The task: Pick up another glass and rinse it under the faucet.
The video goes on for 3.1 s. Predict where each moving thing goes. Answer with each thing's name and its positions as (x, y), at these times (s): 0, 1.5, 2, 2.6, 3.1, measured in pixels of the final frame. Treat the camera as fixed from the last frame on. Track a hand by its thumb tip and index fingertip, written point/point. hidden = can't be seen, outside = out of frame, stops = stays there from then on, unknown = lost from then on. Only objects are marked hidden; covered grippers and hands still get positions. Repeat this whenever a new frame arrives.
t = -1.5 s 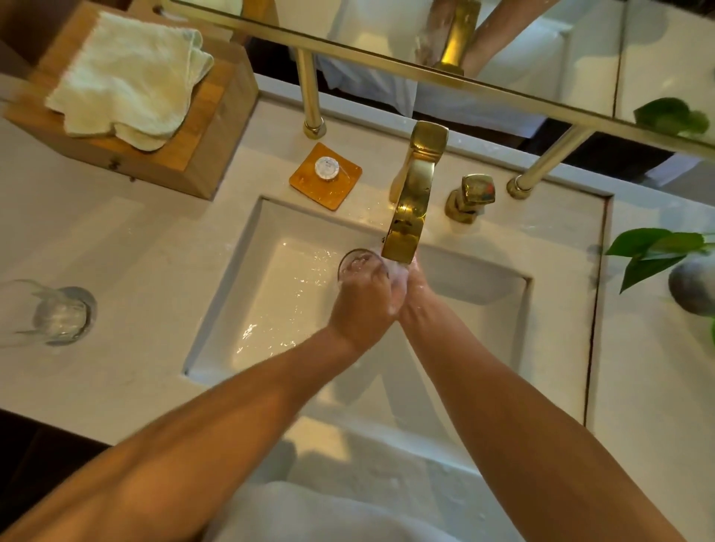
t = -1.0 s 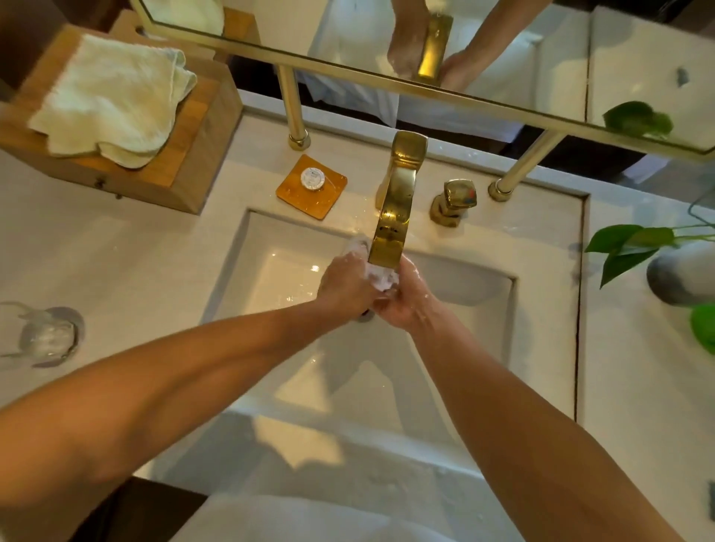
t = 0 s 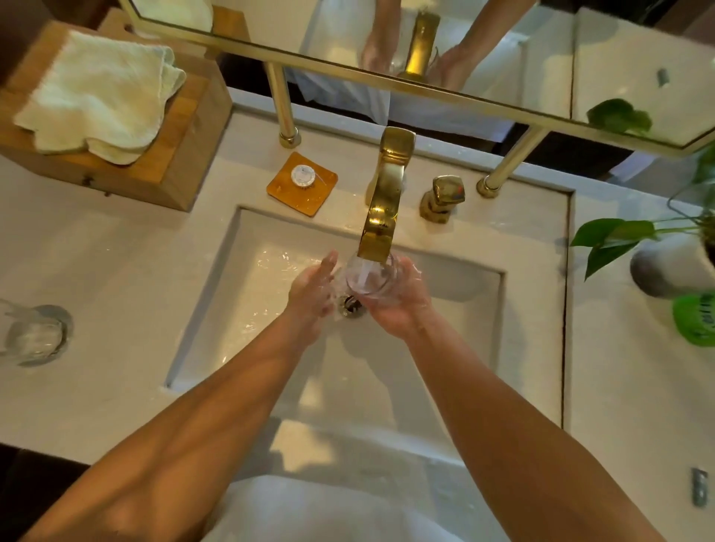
left hand: (336, 250)/(343, 267) (393, 298)/(370, 256) (401, 293)/(368, 253) (396, 287)/(369, 245) (391, 314)/(361, 262)
right hand: (387, 259)/(360, 262) (368, 256)/(345, 271) (404, 248)/(394, 258) (444, 210)/(432, 167) (426, 209)/(449, 174)

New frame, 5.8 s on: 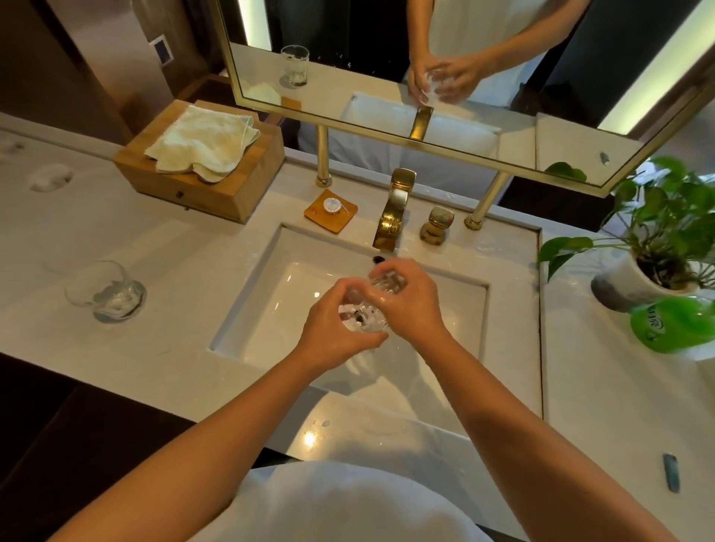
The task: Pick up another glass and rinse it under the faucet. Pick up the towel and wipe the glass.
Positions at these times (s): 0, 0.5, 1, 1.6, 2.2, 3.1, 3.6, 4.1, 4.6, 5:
clear drinking glass: (371, 304) (287, 294) (154, 242) (154, 246) (150, 240) (150, 240) (150, 240) (150, 237) (154, 180) (226, 214)
pale yellow towel: (204, 141) (204, 141) (204, 141) (204, 141) (208, 141) (219, 152) (207, 177) (213, 255) (223, 239) (266, 204)
left hand: (385, 333)/(368, 285) (300, 311)/(302, 269) (168, 255)/(165, 229) (164, 253)/(167, 229) (167, 137)/(169, 145) (146, 91)/(169, 95) (122, 119)/(126, 116) (135, 262)/(163, 214) (151, 212)/(165, 177) (229, 242)/(235, 207)

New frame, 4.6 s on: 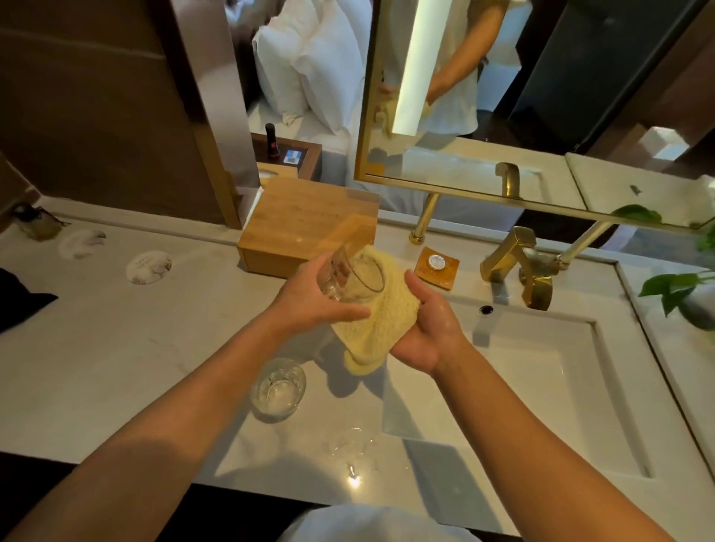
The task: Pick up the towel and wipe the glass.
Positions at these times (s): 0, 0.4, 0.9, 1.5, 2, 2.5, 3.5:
clear drinking glass: (351, 276) (454, 306) (538, 367) (568, 386) (561, 391) (542, 362) (529, 361)
pale yellow towel: (378, 316) (483, 291) (562, 362) (605, 390) (592, 374) (574, 381) (563, 357)
left hand: (374, 312)/(356, 270) (482, 338)/(461, 298) (569, 415)/(541, 350) (571, 422)/(563, 374) (585, 443)/(600, 423) (525, 359)/(540, 326) (546, 409)/(561, 353)
right hand: (404, 274)/(364, 277) (491, 327)/(498, 298) (593, 441)/(565, 365) (707, 326)/(600, 363) (625, 437)/(627, 432) (604, 372)/(579, 349) (594, 403)/(561, 361)

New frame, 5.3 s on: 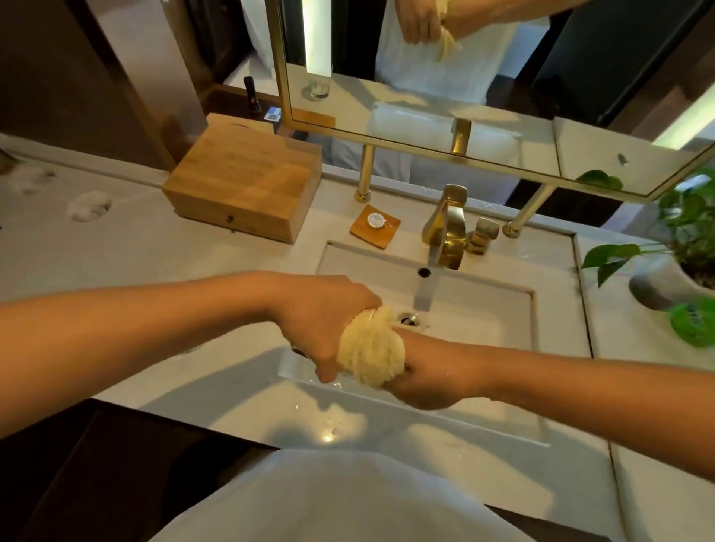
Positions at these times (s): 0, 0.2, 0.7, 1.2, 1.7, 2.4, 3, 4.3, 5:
clear drinking glass: (341, 341) (347, 327) (339, 280) (371, 266) (360, 281) (380, 243) (361, 211) hidden (344, 266)
pale yellow towel: (372, 346) (351, 347) (424, 305) (396, 308) (405, 272) (388, 279) (385, 180) (375, 289) (363, 321)
left hand: (338, 377)/(370, 335) (346, 357)/(360, 308) (361, 318)/(348, 234) (395, 286)/(383, 220) (359, 237)/(375, 262) (400, 235)/(402, 206) (377, 159)/(396, 182) (367, 224)/(377, 242) (373, 275)/(356, 242)
right hand: (368, 366)/(338, 348) (350, 347)/(329, 308) (422, 335)/(410, 287) (442, 257)/(380, 255) (400, 273)/(402, 241) (376, 203)/(365, 215) (360, 196)/(370, 148) (354, 295)/(364, 238) (365, 283)/(352, 270)

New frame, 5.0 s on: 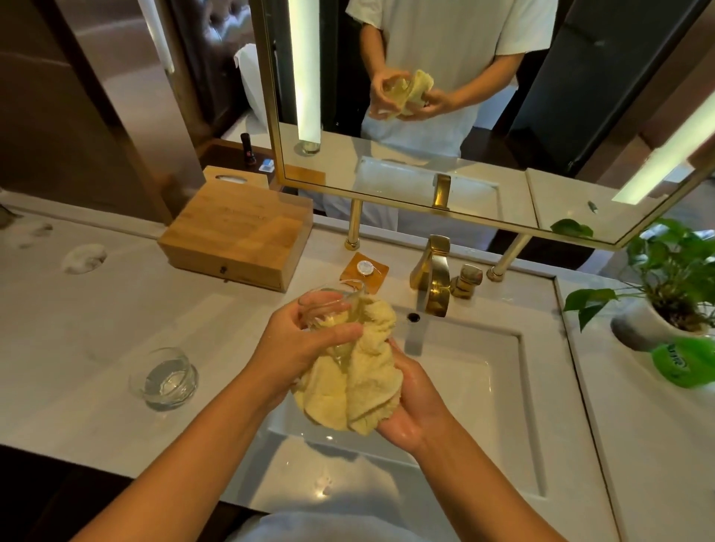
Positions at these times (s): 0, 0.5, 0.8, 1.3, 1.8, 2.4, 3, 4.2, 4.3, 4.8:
clear drinking glass: (333, 322) (328, 291) (337, 301) hidden hidden (329, 392) (332, 355) (398, 359) (395, 366) (285, 321)
pale yellow towel: (352, 374) (354, 363) (355, 356) (357, 343) (350, 341) (357, 353) (353, 359) (411, 334) (400, 338) (319, 387)
left hand: (360, 333)/(345, 297) (365, 339)/(339, 278) (377, 354)/(342, 281) (355, 348)/(357, 322) (350, 353)/(344, 348) (354, 391)/(396, 389) (353, 370)/(339, 336) (383, 319)/(407, 333) (378, 323)/(395, 337) (310, 333)/(310, 305)

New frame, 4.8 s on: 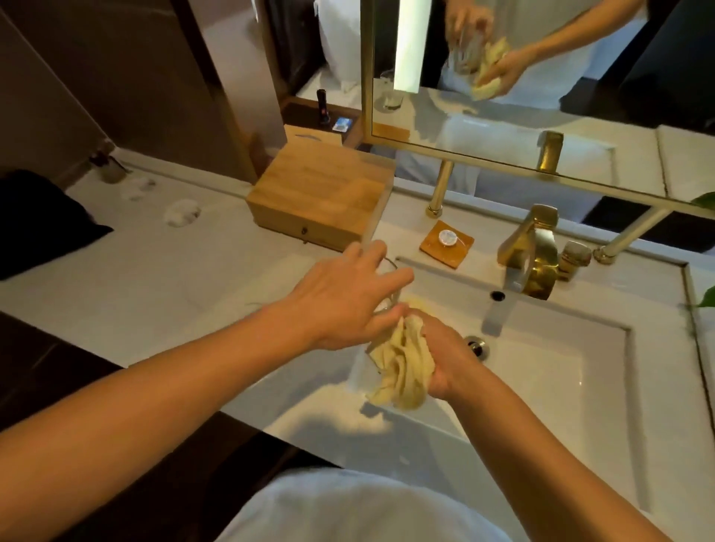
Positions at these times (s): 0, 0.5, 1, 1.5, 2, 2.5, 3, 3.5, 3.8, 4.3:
clear drinking glass: (387, 291) (233, 246) (239, 258) (203, 260) stops
clear drinking glass: (251, 327) (251, 327) (251, 327) (251, 327) (251, 322) (243, 182) (309, 237) (260, 291) (280, 321) (298, 314)
pale yellow towel: (402, 360) (349, 344) (338, 364) (312, 357) (276, 345) (389, 303) (325, 264) (258, 338) (314, 354) (292, 332)
left hand: (403, 305)/(402, 274) (270, 248)/(263, 236) (268, 270)/(268, 250) (212, 325)/(228, 293) (258, 351)/(260, 300) (217, 133)/(295, 191) (318, 281)/(341, 226) (231, 353)/(269, 311) (276, 363)/(302, 341) (313, 330)/(339, 272)
right hand: (391, 311)/(379, 325) (354, 305)/(352, 315) (346, 324)/(342, 326) (318, 322)/(317, 319) (287, 307)/(275, 310) (422, 280)/(405, 249) (324, 260)/(318, 232) (243, 360)/(225, 343) (304, 381)/(273, 359) (253, 359)/(270, 308)

